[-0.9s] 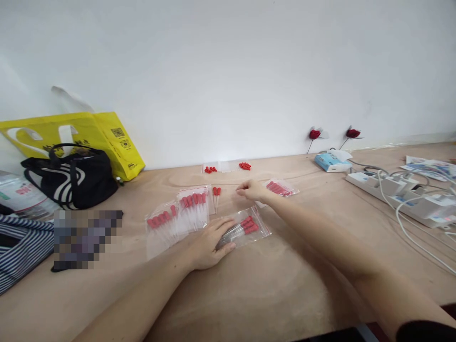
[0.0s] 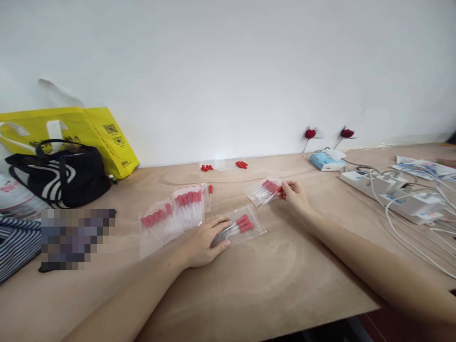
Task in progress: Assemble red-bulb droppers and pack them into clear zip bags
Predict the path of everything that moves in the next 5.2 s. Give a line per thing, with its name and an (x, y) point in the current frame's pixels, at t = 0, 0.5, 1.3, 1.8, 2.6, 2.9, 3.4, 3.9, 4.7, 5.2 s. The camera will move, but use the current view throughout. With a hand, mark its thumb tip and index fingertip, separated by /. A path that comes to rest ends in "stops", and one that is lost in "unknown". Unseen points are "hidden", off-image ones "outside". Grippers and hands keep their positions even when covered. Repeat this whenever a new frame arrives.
red-bulb dropper: (271, 196) (254, 206) (242, 217) (240, 218) hidden hidden hidden hidden hidden hidden
red-bulb dropper: (210, 195) (210, 195) (210, 195) (210, 195) (209, 197) (228, 184) (270, 200) (243, 212) (238, 218) (236, 220)
left hand: (228, 242)/(235, 225) (229, 241)/(233, 220) (229, 241)/(233, 220) (229, 241)/(234, 221) (228, 245)/(234, 225) (228, 245)/(234, 224) (229, 241)/(235, 223) (228, 242)/(233, 216) stops
right hand: (280, 179)/(283, 184) (262, 194)/(266, 197) (251, 216)/(246, 212) (245, 212)/(247, 211) (208, 190)/(209, 191) (235, 174)/(235, 177) (278, 183)/(283, 187) (251, 201)/(256, 202) (247, 216)/(245, 214) (247, 214)/(251, 222)

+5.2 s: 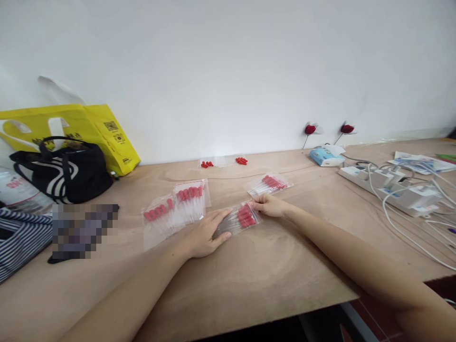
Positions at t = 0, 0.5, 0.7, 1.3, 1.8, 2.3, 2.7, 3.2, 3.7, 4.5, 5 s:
clear zip bag of droppers: (237, 219) (238, 220) (246, 222) (234, 197) (232, 195) (233, 194) (233, 194) (231, 195) (229, 196) (228, 197) (231, 194)
left hand: (229, 233)/(233, 211) (230, 235)/(235, 212) (233, 233)/(244, 213) (228, 217)/(230, 209) (223, 207)/(224, 210) (224, 207)/(227, 206) (225, 208)/(228, 207) (226, 208)/(230, 208) (228, 208)/(234, 207) (228, 210)/(235, 209) (227, 207)/(221, 209)
right hand: (246, 208)/(251, 216) (253, 212)/(254, 212) (261, 212)/(261, 204) (254, 210)/(250, 206) (250, 203)/(251, 203) (252, 200)/(251, 201) (251, 200)/(252, 202) (249, 202)/(249, 204) (245, 205)/(243, 205) (245, 207)/(245, 210) (246, 204)/(245, 205)

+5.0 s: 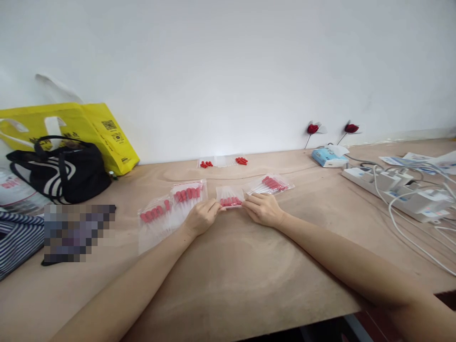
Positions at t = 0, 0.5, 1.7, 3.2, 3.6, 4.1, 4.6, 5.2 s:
clear zip bag of droppers: (265, 185) (263, 190) (238, 199) (234, 199) (238, 197) (241, 185) stops
clear zip bag of droppers: hidden hidden (275, 187) (275, 187) (275, 187) (275, 187) (273, 187) (278, 171)
left hand: (225, 209)/(219, 212) (218, 199)/(222, 202) (228, 216)/(230, 203) (229, 213)/(232, 215) (225, 211)/(229, 211) (227, 208)/(225, 196) stops
right hand: (245, 206)/(244, 208) (259, 183)/(263, 180) (253, 209)/(254, 210) (239, 211)/(241, 215) (257, 205)/(256, 208) (257, 190)/(256, 193) (283, 178)/(290, 183) (288, 164)/(292, 167)

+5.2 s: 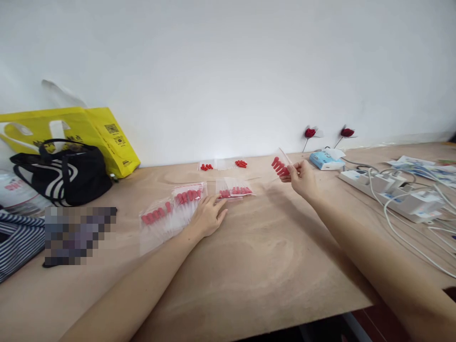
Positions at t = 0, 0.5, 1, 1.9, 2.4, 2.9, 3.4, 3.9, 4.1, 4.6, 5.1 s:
clear zip bag of droppers: (277, 173) (236, 198) (238, 199) (237, 197) (238, 199) (254, 187) (255, 184) stops
clear zip bag of droppers: (190, 204) (190, 204) (190, 204) (190, 204) (190, 204) (190, 204) (188, 204) (205, 186) (232, 186) (241, 194) (241, 198)
left hand: (225, 209)/(227, 200) (226, 209)/(229, 202) (225, 210)/(229, 210) (230, 213)/(234, 213) (227, 214)/(231, 216) (205, 198)/(200, 187) (187, 192)/(176, 181) (204, 172)/(197, 168) (226, 175)/(221, 174) (231, 200)/(237, 201) (234, 210)/(235, 212)
right hand: (287, 166)/(290, 170) (250, 206)/(250, 208) (255, 205)/(251, 208) (237, 212)/(234, 213) (256, 204)/(257, 207) (266, 191)/(262, 191) (270, 191)/(270, 193) (257, 192)/(257, 186) (249, 193)/(253, 173) (259, 197)/(249, 193) (256, 208)/(256, 211)

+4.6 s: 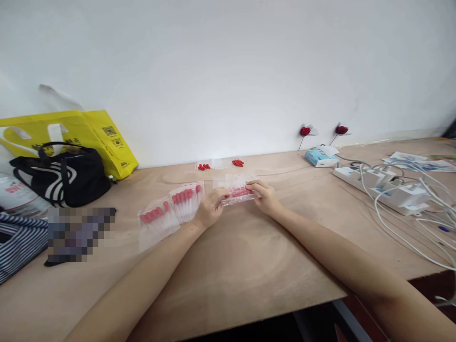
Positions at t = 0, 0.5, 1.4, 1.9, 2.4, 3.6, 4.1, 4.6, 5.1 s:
clear zip bag of droppers: (236, 192) (236, 196) (233, 194) (234, 192) (236, 189) (266, 178) stops
clear zip bag of droppers: (186, 204) (186, 204) (186, 204) (186, 204) (186, 204) (192, 208) (192, 223) (228, 188) (235, 192)
left hand: (226, 198)/(232, 199) (230, 208)/(231, 210) (237, 207)/(240, 208) (226, 206)/(227, 208) (220, 202)/(213, 206) (207, 206)/(199, 191) (199, 199)/(192, 191) (226, 190)/(222, 181) (224, 205)/(226, 207)
right hand: (254, 195)/(244, 191) (252, 205)/(251, 208) (243, 206)/(242, 208) (252, 202)/(250, 205) (256, 194)/(253, 197) (268, 186)/(267, 190) (255, 194)/(254, 194) (241, 190)/(238, 183) (251, 201)/(244, 201)

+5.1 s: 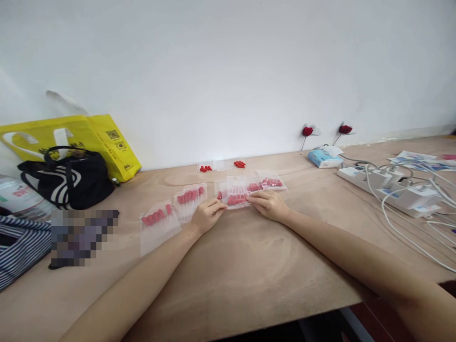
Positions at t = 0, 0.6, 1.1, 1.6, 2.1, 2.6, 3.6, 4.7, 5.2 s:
clear zip bag of droppers: (237, 195) (234, 194) (233, 194) (238, 191) (233, 186) (223, 189) stops
clear zip bag of droppers: (158, 227) (158, 227) (158, 227) (158, 227) (158, 227) (160, 223) (215, 185) (236, 196) (234, 195)
left hand: (225, 207)/(228, 209) (232, 209)/(237, 208) (237, 207)/(238, 208) (223, 203)/(224, 205) (204, 219)/(201, 207) (169, 208)/(160, 204) (208, 176)/(203, 165) (225, 211)/(229, 209) (223, 209)/(227, 208)
right hand: (253, 203)/(246, 203) (250, 204)/(245, 207) (244, 205)/(241, 206) (254, 201)/(250, 203) (247, 197)/(244, 199) (233, 204)/(231, 197) (231, 195)/(231, 178) (253, 204)/(247, 206) (254, 202)/(250, 205)

